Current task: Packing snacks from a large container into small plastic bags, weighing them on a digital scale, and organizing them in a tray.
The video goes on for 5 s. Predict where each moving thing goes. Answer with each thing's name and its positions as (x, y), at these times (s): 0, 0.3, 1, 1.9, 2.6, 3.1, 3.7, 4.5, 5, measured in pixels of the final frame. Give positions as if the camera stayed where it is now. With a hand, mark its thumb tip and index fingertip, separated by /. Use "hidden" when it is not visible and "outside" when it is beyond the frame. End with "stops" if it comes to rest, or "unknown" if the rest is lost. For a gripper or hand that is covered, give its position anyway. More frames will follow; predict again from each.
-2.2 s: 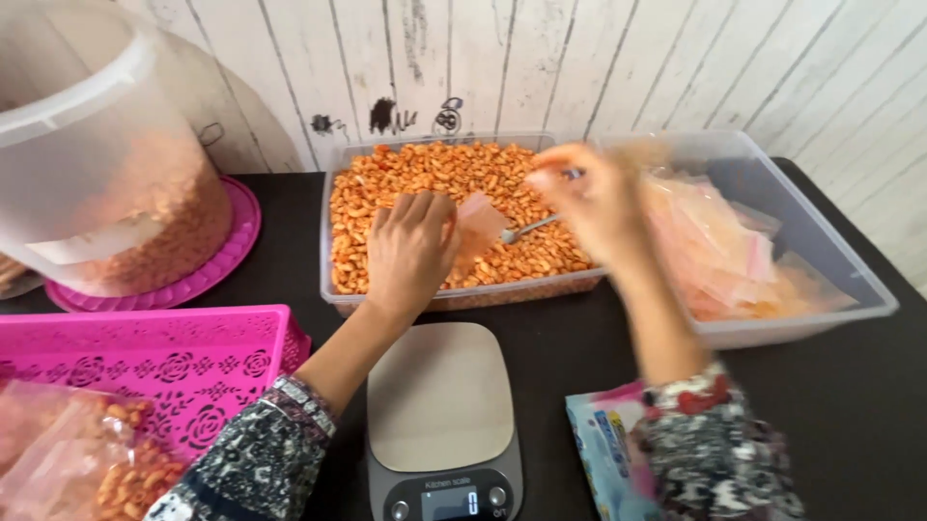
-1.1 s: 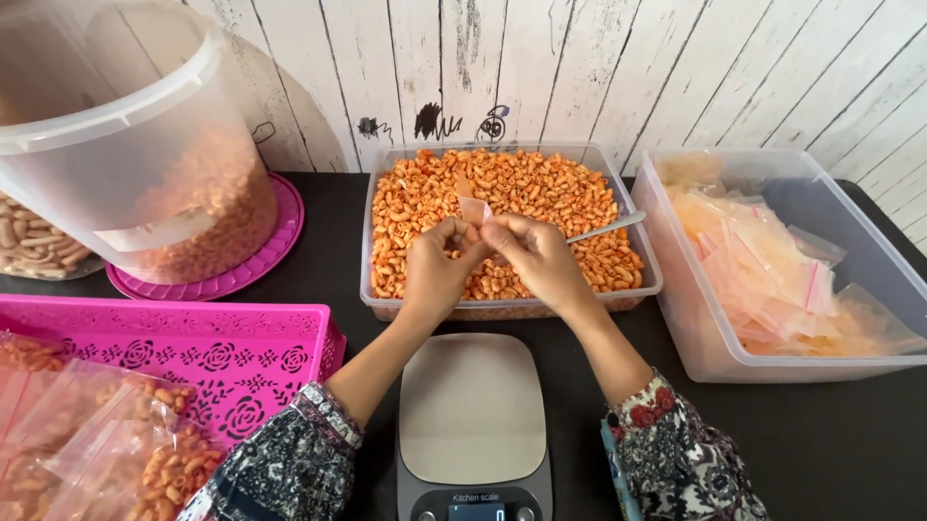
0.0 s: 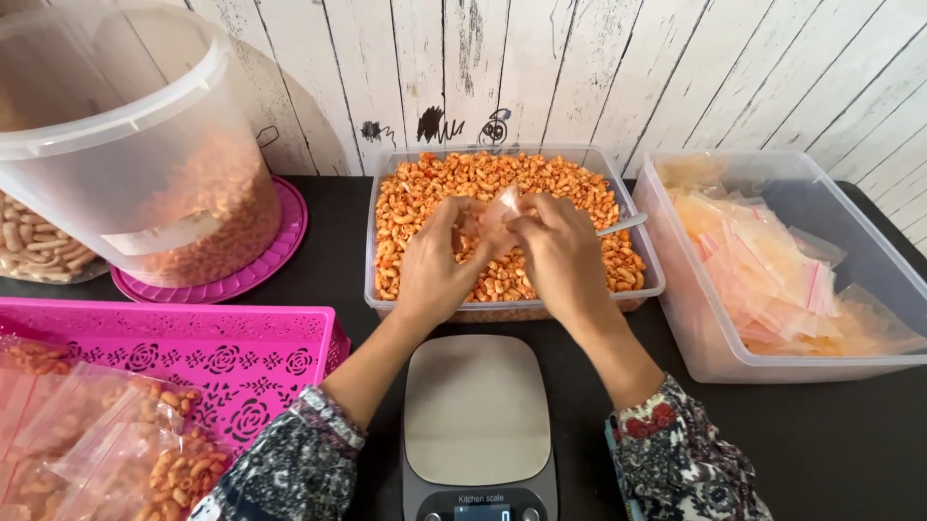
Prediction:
small clear zip bag: (498, 220) (496, 246) (470, 234) (487, 257) (476, 245) (482, 244) (457, 218) (476, 240) (479, 239)
metal spoon: (605, 230) (605, 230) (586, 238) (579, 226) (574, 215) (525, 225) (608, 194) (578, 206) (539, 206)
left hand: (492, 246)/(483, 213) (528, 284)/(509, 190) (491, 240)/(468, 217) (478, 270)/(483, 228) (477, 256)/(464, 222) (504, 259)/(476, 224) (478, 220)/(452, 184) (485, 249)/(475, 201) (497, 253)/(479, 193)
right hand: (519, 233)/(511, 237) (515, 245)/(498, 251) (601, 227)/(587, 214) (602, 200)/(592, 196) (625, 194)/(619, 183) (537, 203)/(529, 192) (643, 175)/(631, 167) (645, 181)/(635, 170) (586, 181)/(570, 158)

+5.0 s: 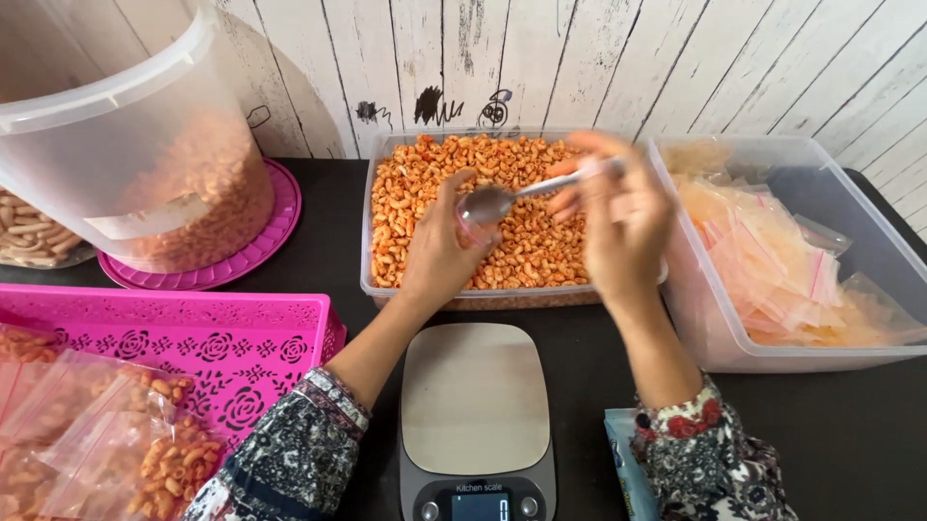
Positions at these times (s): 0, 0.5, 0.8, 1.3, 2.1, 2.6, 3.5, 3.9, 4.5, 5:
small clear zip bag: (475, 224) (462, 246) (469, 248) (503, 226) (488, 201) (510, 195) (509, 257) (486, 389) (470, 419) (470, 419)
metal spoon: (539, 188) (588, 212) (584, 211) (592, 211) stops
left hand: (494, 238)/(475, 176) (447, 206)/(481, 153) (463, 204)/(500, 170) (490, 209)/(508, 162) (500, 212)/(495, 190) (504, 218)/(494, 189) (492, 244)/(487, 227) (453, 365)/(463, 345) (441, 390)/(442, 342) (432, 383)/(422, 322)
right hand: (588, 163)/(571, 138) (636, 172)/(644, 152) (612, 184)/(647, 150) (503, 211)/(496, 199) (498, 228)/(500, 209) (526, 201)/(525, 194) (529, 247)/(528, 237) (507, 364)/(497, 349) (530, 365)/(530, 336) (526, 342)/(523, 320)

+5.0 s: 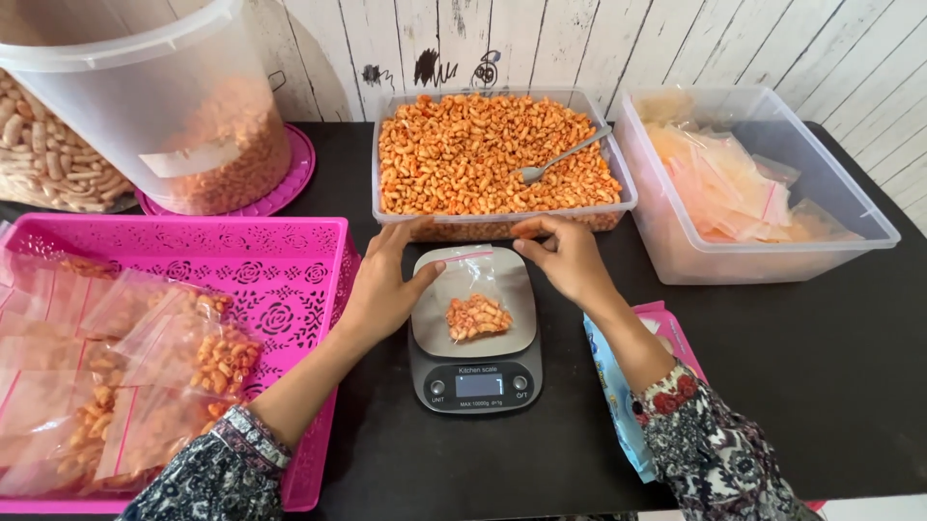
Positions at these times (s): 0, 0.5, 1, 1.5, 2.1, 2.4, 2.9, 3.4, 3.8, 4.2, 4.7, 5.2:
small clear zip bag: (474, 297) (474, 297) (473, 298) (483, 144) (497, 118) (498, 118) (501, 118) (509, 130) stops
metal spoon: (563, 155) (563, 155) (563, 155) (558, 157) (552, 160) (554, 159) (583, 78) (603, 49) (584, 61) (561, 75) (559, 112) (609, 56)
left hand: (441, 266)/(431, 220) (447, 270)/(432, 216) (446, 273)/(433, 223) (489, 198)/(485, 166) (496, 158)/(493, 138) (495, 158)/(492, 130) (487, 151)/(498, 150) (493, 158)/(507, 152) (498, 158)/(512, 152) (498, 151)/(506, 146) (496, 146)/(500, 145) (489, 146)/(503, 151)
right hand: (518, 247)/(514, 230) (505, 245)/(502, 231) (476, 258)/(472, 237) (511, 125)/(511, 113) (564, 132)/(573, 132) (555, 147)/(557, 144) (587, 64)/(659, 17) (620, 34)/(648, 12) (594, 50)/(617, 27) (573, 64)/(591, 47) (577, 96)/(596, 77) (630, 40)/(663, 21)

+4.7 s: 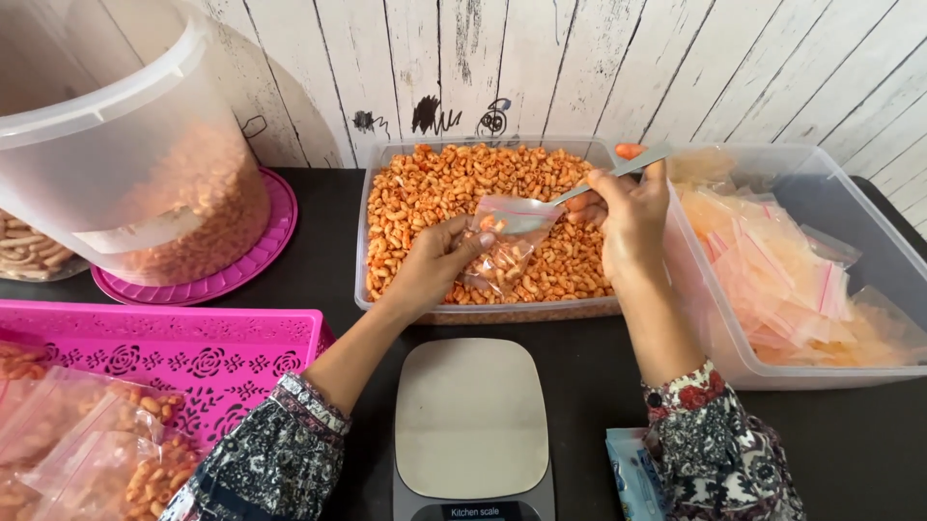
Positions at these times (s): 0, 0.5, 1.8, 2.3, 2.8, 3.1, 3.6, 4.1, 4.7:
small clear zip bag: (507, 243) (511, 239) (507, 232) (508, 221) (486, 203) (497, 204) (497, 218) (469, 382) (476, 426)
metal spoon: (575, 191) (645, 147) (563, 187) (581, 188) (579, 219) (563, 233) stops
left hand: (497, 235)/(502, 229) (489, 237)/(506, 239) (496, 239)/(491, 197) (485, 235)/(486, 207) (463, 211)/(467, 200) (458, 210)/(471, 209) (488, 253)/(484, 230) (454, 379)/(451, 354) (444, 418)/(446, 384)
right hand: (598, 174)/(622, 151) (676, 129)/(723, 109) (574, 170)/(603, 143) (610, 170)/(638, 154) (589, 204)/(648, 162) (572, 193)/(619, 146) (500, 228)/(502, 213) (483, 366)/(479, 343) (497, 406)/(490, 373)

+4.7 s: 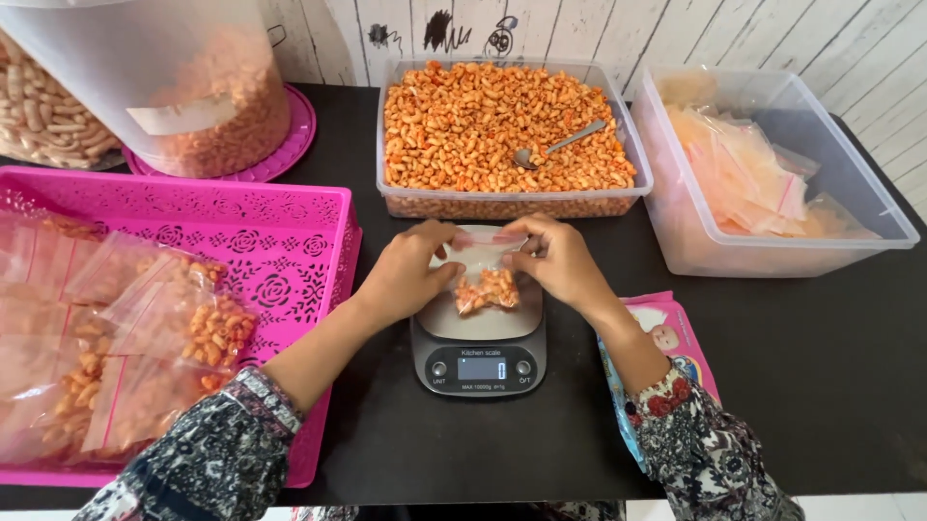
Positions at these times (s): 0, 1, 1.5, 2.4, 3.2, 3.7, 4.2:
small clear zip bag: (485, 272) (480, 271) (480, 271) (469, 265) (254, 251) (13, 315) hidden
left hand: (459, 266)/(460, 241) (455, 249)/(448, 193) (462, 255)/(455, 200) (468, 236)/(459, 198) (209, 233)/(214, 218) outside (302, 244)/(290, 183)
right hand: (502, 260)/(497, 233) (538, 216)/(536, 204) (514, 221)/(509, 209) (475, 223)/(467, 201) (268, 199)/(261, 187) (34, 270)/outside (377, 228)/(361, 211)

